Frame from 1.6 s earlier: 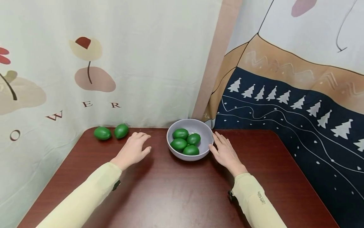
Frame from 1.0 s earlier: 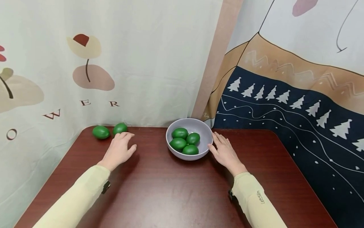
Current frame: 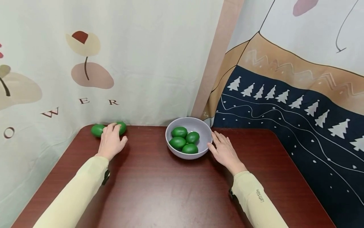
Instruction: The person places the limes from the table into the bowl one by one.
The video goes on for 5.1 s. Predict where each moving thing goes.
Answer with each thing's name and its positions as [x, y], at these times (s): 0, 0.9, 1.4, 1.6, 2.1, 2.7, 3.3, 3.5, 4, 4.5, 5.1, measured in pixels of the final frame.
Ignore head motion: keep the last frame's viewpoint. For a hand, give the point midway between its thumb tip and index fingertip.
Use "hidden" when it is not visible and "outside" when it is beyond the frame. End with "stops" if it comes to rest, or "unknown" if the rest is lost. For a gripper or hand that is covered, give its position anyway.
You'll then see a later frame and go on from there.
green lime: [120, 129] [120, 129] [120, 129] [121, 128] [122, 128] [123, 130] [124, 130] [125, 131] [126, 132] [127, 134] [134, 134]
left hand: [117, 131] [115, 127] [115, 127] [115, 128] [116, 128] [118, 129] [118, 130] [119, 131] [120, 132] [121, 134] [128, 133]

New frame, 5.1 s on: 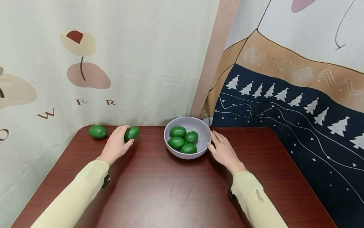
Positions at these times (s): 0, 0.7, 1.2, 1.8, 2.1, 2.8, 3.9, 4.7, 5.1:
green lime: [131, 134] [139, 132] [144, 132] [148, 132] [149, 132] [153, 133] [166, 133] [177, 135] [183, 137]
left hand: [126, 134] [134, 132] [139, 132] [143, 133] [145, 133] [148, 134] [162, 134] [172, 136] [179, 137]

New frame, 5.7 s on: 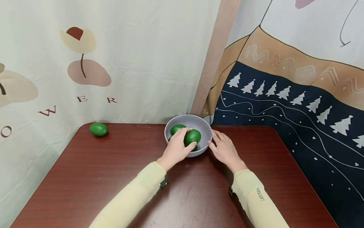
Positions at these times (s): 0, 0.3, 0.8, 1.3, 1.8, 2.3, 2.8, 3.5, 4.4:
green lime: [192, 137] [195, 138] [199, 138] [201, 138] [203, 139] stops
left hand: [188, 136] [191, 137] [195, 137] [197, 137] [199, 138] [197, 139] [197, 139] [195, 138] [186, 136]

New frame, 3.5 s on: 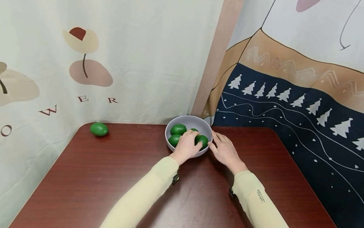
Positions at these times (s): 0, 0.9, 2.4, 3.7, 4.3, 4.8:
left hand: [196, 139] [186, 137] [157, 136] [130, 135] [115, 133] [107, 133]

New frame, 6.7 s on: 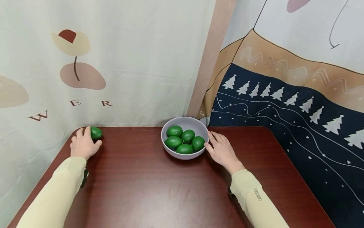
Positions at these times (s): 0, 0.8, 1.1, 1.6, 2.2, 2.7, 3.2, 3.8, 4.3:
green lime: [94, 133] [98, 135] [99, 136] [101, 138] [102, 141] [105, 143] [108, 142] [114, 139] [120, 136]
left hand: [88, 134] [92, 135] [94, 136] [97, 139] [98, 141] [100, 143] [103, 141] [108, 138] [114, 136]

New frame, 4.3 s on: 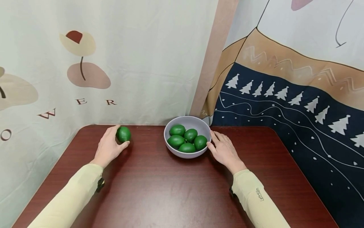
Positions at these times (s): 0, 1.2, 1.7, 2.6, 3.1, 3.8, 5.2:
green lime: [123, 134] [138, 129] [144, 126] [159, 122] [168, 121] [178, 123] [189, 123]
left hand: [118, 134] [134, 129] [141, 127] [156, 123] [165, 122] [175, 122] [186, 122]

